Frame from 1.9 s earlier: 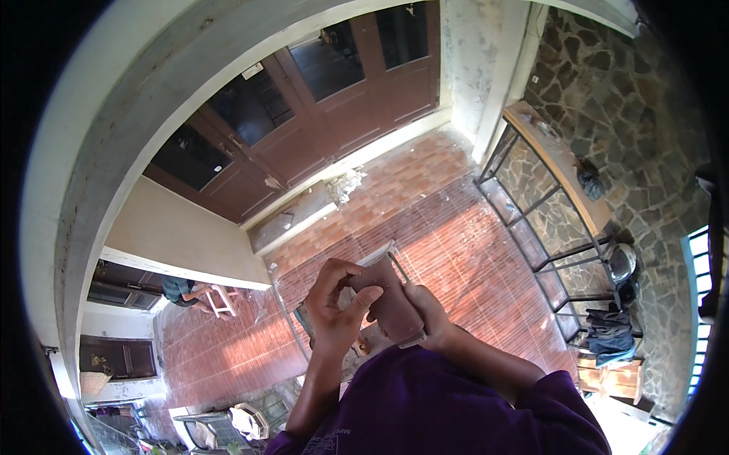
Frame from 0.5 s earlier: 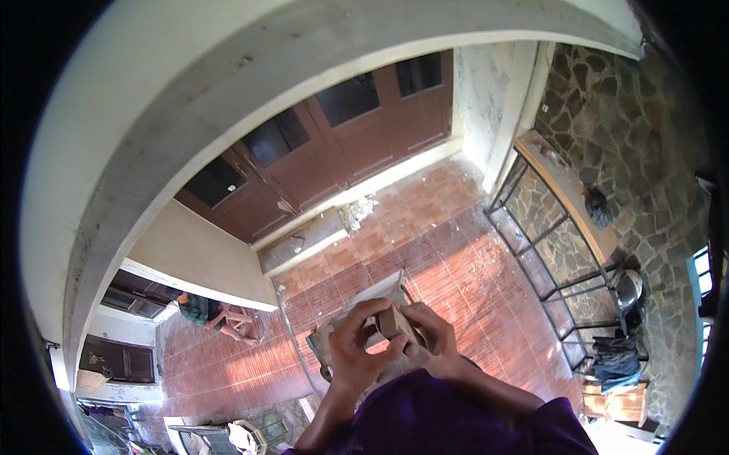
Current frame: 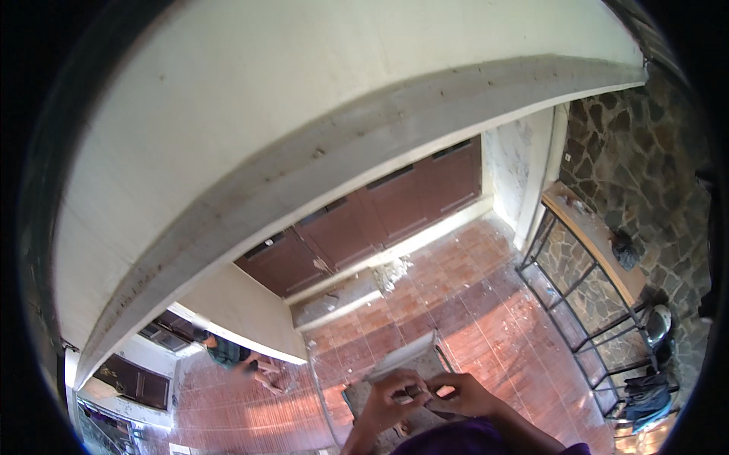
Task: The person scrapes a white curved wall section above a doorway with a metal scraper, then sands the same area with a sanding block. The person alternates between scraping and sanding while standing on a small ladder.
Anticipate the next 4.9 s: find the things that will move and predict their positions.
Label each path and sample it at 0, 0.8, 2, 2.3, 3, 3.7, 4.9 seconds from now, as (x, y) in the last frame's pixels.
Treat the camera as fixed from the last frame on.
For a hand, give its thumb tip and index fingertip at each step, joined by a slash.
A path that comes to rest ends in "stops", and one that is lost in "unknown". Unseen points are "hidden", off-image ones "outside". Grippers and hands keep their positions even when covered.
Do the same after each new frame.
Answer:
wooden sanding block with sandpaper: (419, 394) (414, 394) (425, 41) (440, 44) (431, 20) outside (441, 25)
left hand: (426, 399)/(424, 386) (402, 402)/(408, 369) (420, 46)/(419, 8) (438, 47)/(444, 14) (432, 26)/outside (450, 20)/outside (437, 33)/outside
right hand: (429, 406)/(423, 385) (424, 382)/(404, 383) (436, 381)/(443, 364) (444, 381)/(459, 367) (449, 391)/(455, 378) stops

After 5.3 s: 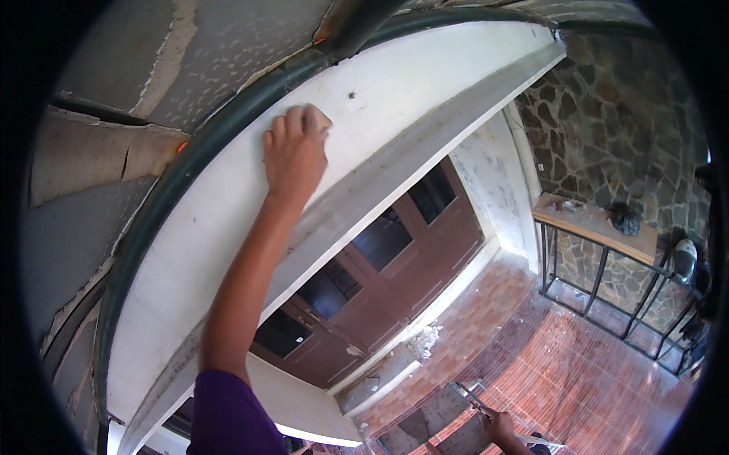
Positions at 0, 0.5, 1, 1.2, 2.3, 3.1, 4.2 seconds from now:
wooden sanding block with sandpaper: (312, 123) (320, 130) (308, 124) (332, 137) (306, 125) (316, 115) (312, 113)
right hand: (482, 419)/(482, 408) (481, 418)/(480, 408) (483, 417)/(483, 410) (484, 416)/(484, 409) (482, 424)/(483, 417) (484, 429)/(485, 427) (487, 428)/(489, 426)

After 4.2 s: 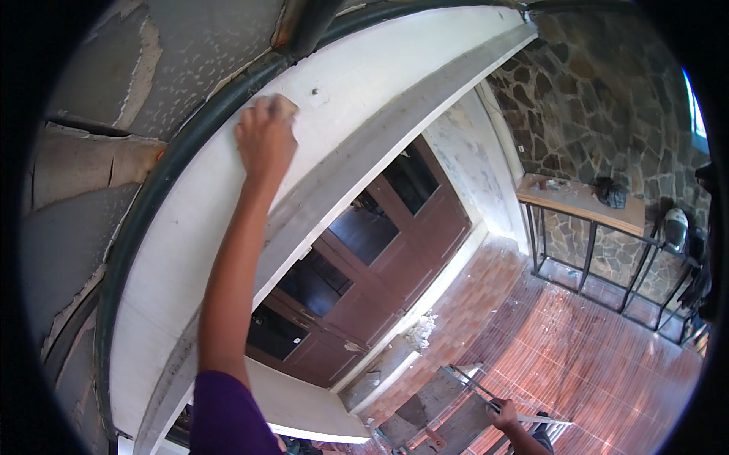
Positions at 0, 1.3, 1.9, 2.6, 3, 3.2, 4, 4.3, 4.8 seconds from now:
wooden sanding block with sandpaper: (279, 111) (276, 141) (234, 160) (279, 161) (245, 153) (260, 179) (255, 151) (294, 145) (286, 166)
left hand: (299, 127)/(289, 103) (278, 156)/(271, 128) (254, 182)/(244, 151) (274, 177)/(270, 146) (255, 176)/(246, 147) (273, 184)/(262, 156) (261, 170)/(251, 141) (292, 171)/(286, 140) (284, 185)/(280, 154)

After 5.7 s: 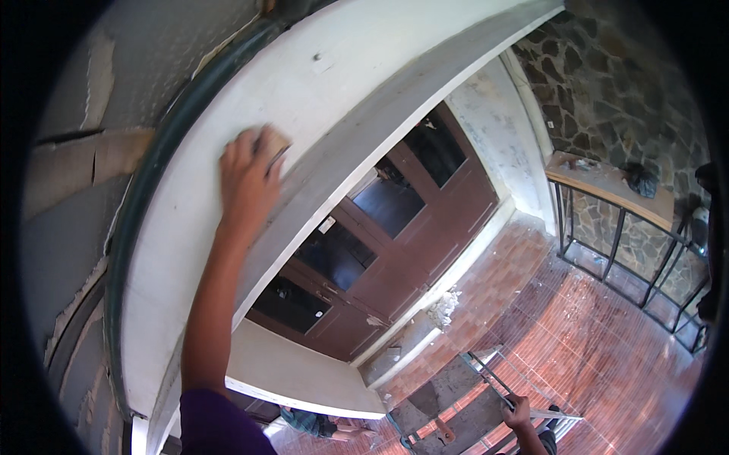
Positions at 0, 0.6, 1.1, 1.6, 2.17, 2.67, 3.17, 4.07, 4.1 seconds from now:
wooden sanding block with sandpaper: (268, 147) (301, 100) (320, 108) (303, 119) (228, 145) (258, 103) (258, 92) (232, 352) (250, 368)
left hand: (289, 145)/(280, 113) (303, 122)/(292, 92) (319, 129)/(311, 99) (306, 133)/(295, 103) (240, 152)/(226, 126) (268, 114)/(256, 84) (263, 117)/(269, 97) (252, 349)/(242, 334) (267, 367)/(258, 353)

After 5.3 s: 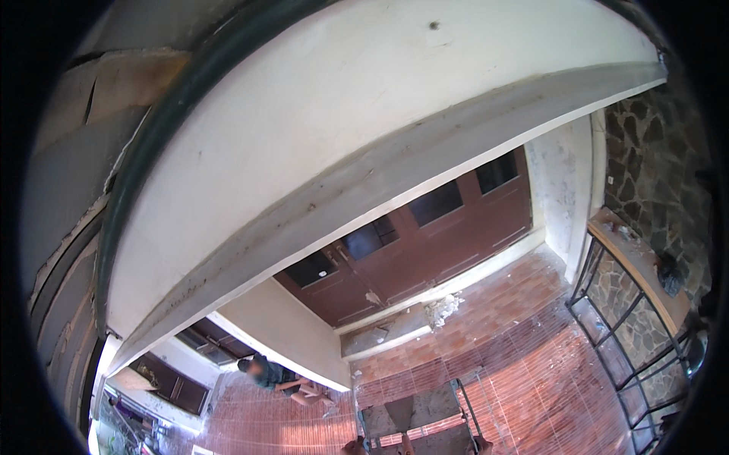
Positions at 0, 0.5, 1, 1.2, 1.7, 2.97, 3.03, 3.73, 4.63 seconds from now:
wooden sanding block with sandpaper: (354, 447) (355, 449) (359, 447) (330, 439) (163, 270) (181, 205) (181, 204) (172, 212) (145, 379)
left hand: (352, 436)/(351, 442) (363, 439)/(360, 445) (365, 439)/(356, 438) (337, 434)/(322, 431) (175, 278)/(158, 265) (188, 229)/(178, 211) (190, 228)/(179, 212) (179, 232)/(168, 216) (168, 380)/(157, 378)
right hand: (467, 444)/(468, 441) (468, 447)/(475, 438) (479, 441)/(479, 436) (482, 439)/(481, 436) (485, 435)/(487, 440) (486, 439)/(486, 436) (484, 440)/(484, 438) (477, 438)/(478, 440) (478, 437)/(478, 438)

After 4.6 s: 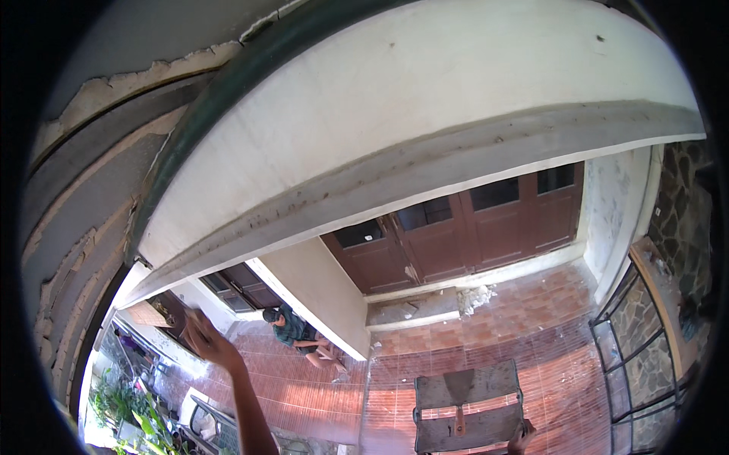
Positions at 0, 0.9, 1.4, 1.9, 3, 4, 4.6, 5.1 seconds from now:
wooden sanding block with sandpaper: (178, 315) (461, 421) (456, 419) (457, 415) (461, 400) (473, 347) (328, 126) (292, 131)
left hand: (208, 320)/(194, 316) (459, 425)/(455, 408) (459, 431)/(450, 404) (449, 430)/(447, 404) (440, 405)/(444, 398) (440, 396)/(434, 385) (432, 420)/(416, 421) (428, 419)/(424, 431)
right hand: (519, 423)/(517, 425) (521, 397)/(503, 402) (476, 411)/(456, 425) (467, 412)/(449, 428) (462, 406)/(450, 392) (476, 362)/(468, 335) (354, 128)/(320, 126) (318, 133)/(284, 135)

